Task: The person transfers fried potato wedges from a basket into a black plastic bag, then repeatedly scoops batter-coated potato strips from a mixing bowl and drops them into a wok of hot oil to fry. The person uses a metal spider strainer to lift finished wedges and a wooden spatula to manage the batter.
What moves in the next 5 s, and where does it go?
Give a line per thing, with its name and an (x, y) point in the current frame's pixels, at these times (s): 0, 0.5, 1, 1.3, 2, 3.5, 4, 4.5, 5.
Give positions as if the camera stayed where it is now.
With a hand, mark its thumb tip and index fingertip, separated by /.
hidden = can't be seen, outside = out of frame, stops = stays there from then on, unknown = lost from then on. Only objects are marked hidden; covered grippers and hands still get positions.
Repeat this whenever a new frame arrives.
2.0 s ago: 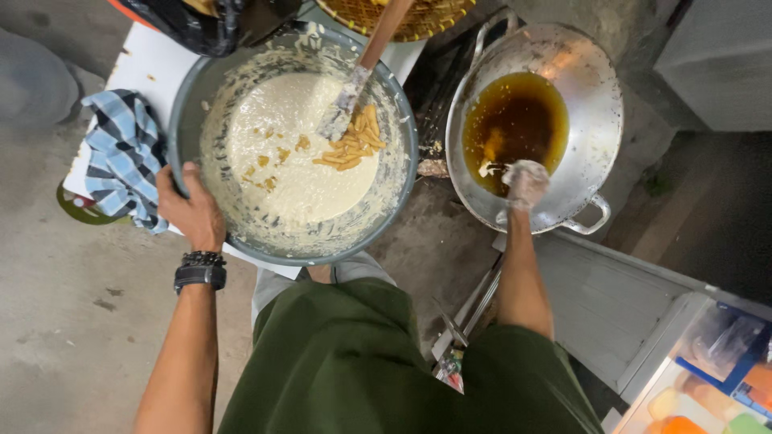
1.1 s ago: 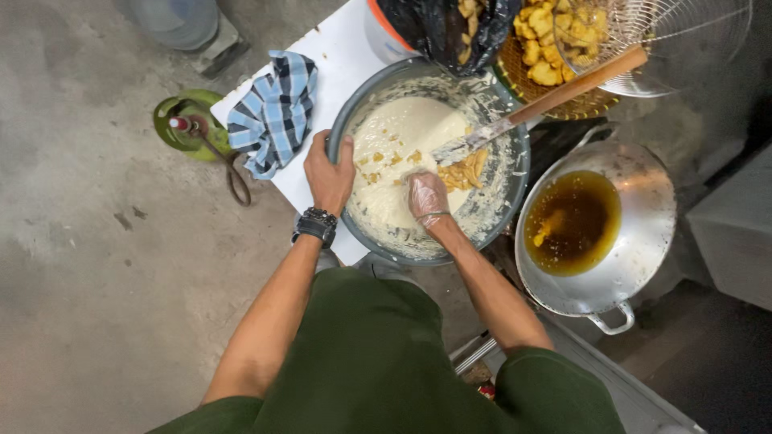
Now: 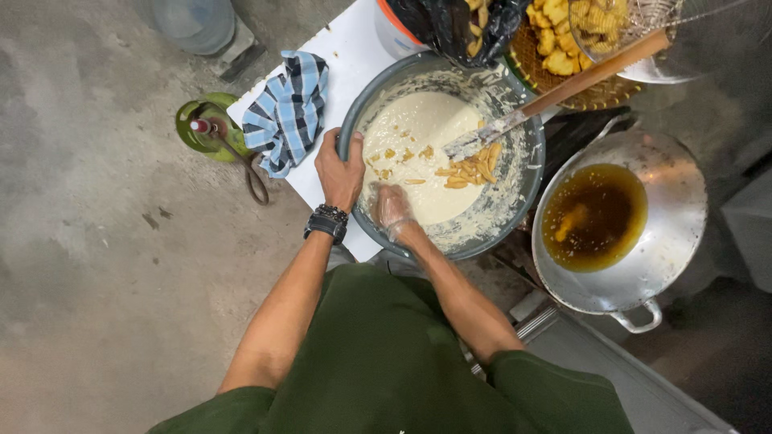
gray plastic mixing bowl: (442, 154) (443, 162) (445, 165) (443, 168) (445, 169) (444, 158) (446, 157) stops
batter-coated potato portion: (379, 197) (550, 227) (572, 268) (575, 268) hidden hidden hidden hidden hidden
left hand: (358, 132)/(347, 132) (363, 144)/(345, 138) (375, 156)/(366, 161) (376, 160)/(367, 167) (365, 153)/(355, 155) (361, 137)/(354, 141) (363, 137)/(356, 139) (363, 136)/(357, 139) (353, 133)/(354, 132)
right hand: (371, 200)/(372, 186) (565, 246)/(557, 227) (569, 267)/(571, 277) (585, 263)/(584, 272) (563, 217)/(565, 210) (425, 150)/(441, 143) (441, 152)/(448, 146) (461, 101)/(468, 101) (378, 169)/(373, 163)

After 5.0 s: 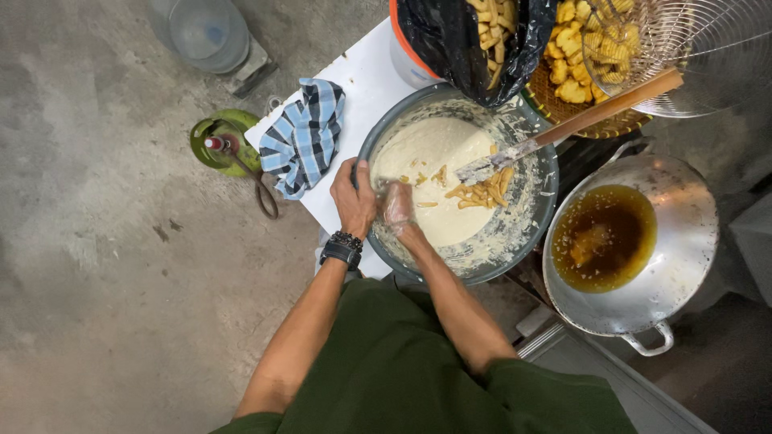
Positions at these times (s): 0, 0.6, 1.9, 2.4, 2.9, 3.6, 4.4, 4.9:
batter-coated potato portion: hidden (375, 187) (564, 288) (564, 280) (565, 273) stops
batter-coated potato portion: hidden hidden hidden hidden hidden (390, 222) (443, 234) (589, 304)
left hand: (361, 160)/(362, 159) (364, 160)/(363, 161) (377, 181)/(371, 199) (379, 178)/(373, 195) (366, 174)/(363, 174) (362, 165)/(359, 175) (364, 174)/(359, 173) (378, 181)/(372, 197)
right hand: (382, 192)/(378, 186) (373, 185)/(380, 175) (574, 282)/(574, 294) (622, 287)/(620, 291) (459, 221)/(451, 216) (393, 225)/(387, 219) (462, 239)/(447, 218) (593, 298)/(589, 303)

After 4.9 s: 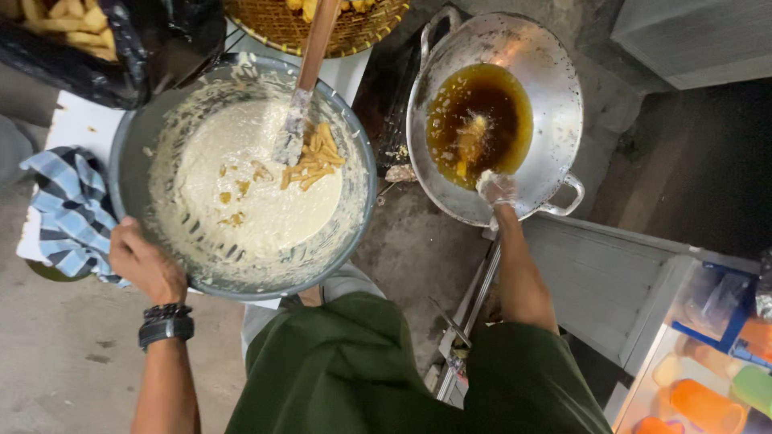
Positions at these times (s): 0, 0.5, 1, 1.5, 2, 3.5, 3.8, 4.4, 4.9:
gray plastic mixing bowl: (242, 176) (238, 179) (242, 179) (205, 190) (175, 189) (190, 190) (220, 181) (250, 176) (245, 180)
batter-coated potato portion: hidden hidden hidden hidden hidden (207, 240) (193, 242) (480, 172) (487, 180)
left hand: (125, 223)/(140, 241) (126, 230)/(141, 249) (123, 231)/(141, 242) (75, 233)/(90, 233) (57, 230)/(84, 238) (65, 230)/(91, 236) (93, 221)/(109, 221) (134, 223)/(151, 242) (136, 228)/(149, 250)
right hand: (484, 175)/(485, 181) (486, 167)/(497, 168) (535, 142)/(529, 140) (248, 178)/(244, 172) (242, 198)/(248, 203) (203, 241)/(206, 231) (199, 231)/(192, 228) (480, 167)/(480, 164) (493, 175)/(498, 176)

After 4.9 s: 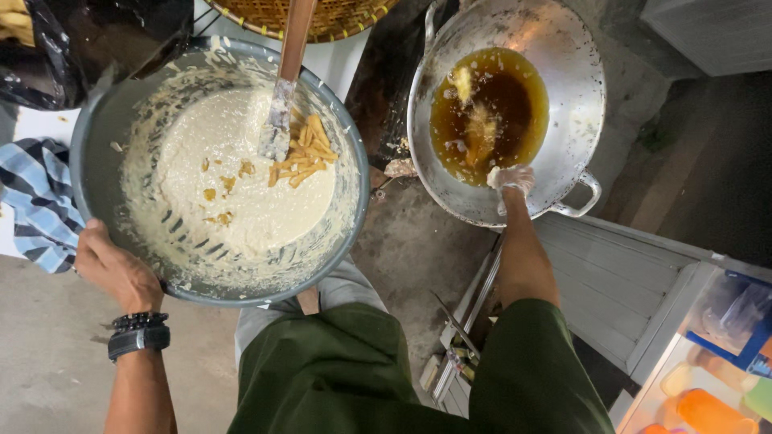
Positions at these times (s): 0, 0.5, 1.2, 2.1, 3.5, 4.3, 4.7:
gray plastic mixing bowl: (220, 171) (226, 168) (167, 194) (143, 189) (224, 169) (226, 170) (207, 184)
batter-coated potato portion: hidden hidden hidden (192, 237) (492, 178) (477, 163) (477, 163)
left hand: (90, 224)/(108, 248) (101, 219)/(119, 241) (24, 239)/(48, 236) (3, 229)/(45, 236) (99, 219)/(115, 238) (103, 220)/(124, 239) (67, 231)/(87, 234)
right hand: (502, 171)/(508, 172) (550, 157)/(547, 168) (242, 189)/(229, 180) (189, 246)/(182, 237) (488, 172)/(498, 173) (542, 157)/(534, 157) (314, 187)/(303, 183)

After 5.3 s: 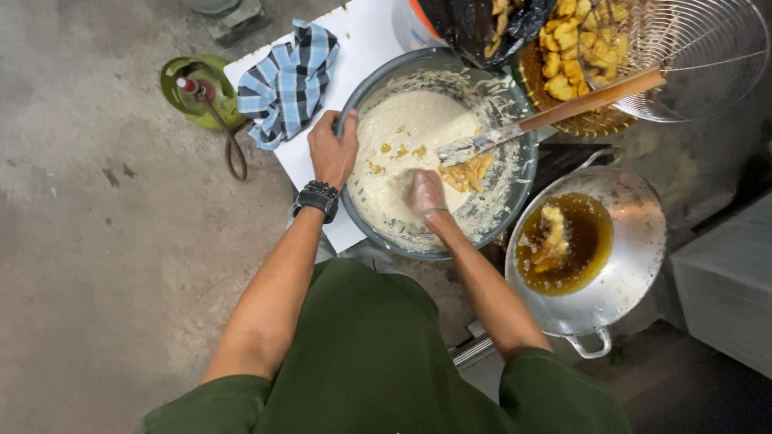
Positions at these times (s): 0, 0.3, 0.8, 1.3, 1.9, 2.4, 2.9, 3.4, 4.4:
gray plastic mixing bowl: (437, 153) (437, 154) (437, 156) (433, 164) (434, 170) (432, 168) (431, 164) (455, 187) (455, 187)
batter-coated potato portion: hidden hidden (364, 181) (368, 185) (555, 302) (544, 308) (566, 300) stops
left hand: (351, 109)/(346, 124) (351, 111)/(345, 126) (351, 114)/(346, 127) (351, 124)/(344, 133) (365, 137)/(360, 155) (361, 140)/(351, 158) (352, 132)/(342, 150) (420, 205)/(409, 183) (465, 266)/(463, 266)
right hand: (410, 183)/(406, 180) (371, 186)/(369, 183) (360, 186)/(365, 175) (372, 198)/(373, 178) (553, 296)/(549, 298) (550, 307)/(552, 313) (579, 323)/(573, 328) (594, 421)/(579, 417) (530, 425)/(524, 409)

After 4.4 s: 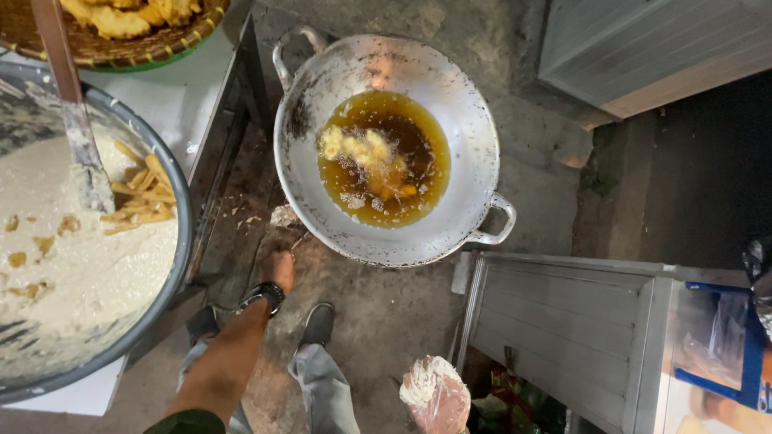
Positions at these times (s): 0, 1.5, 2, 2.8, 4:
gray plastic mixing bowl: (42, 229) (42, 229) (42, 229) outside outside
left hand: (289, 260)/(290, 262) (8, 433)/(26, 430) outside outside outside
right hand: (450, 374)/(434, 361) (8, 302)/(19, 281) (46, 230)/(64, 218) (140, 190)/(143, 187) outside

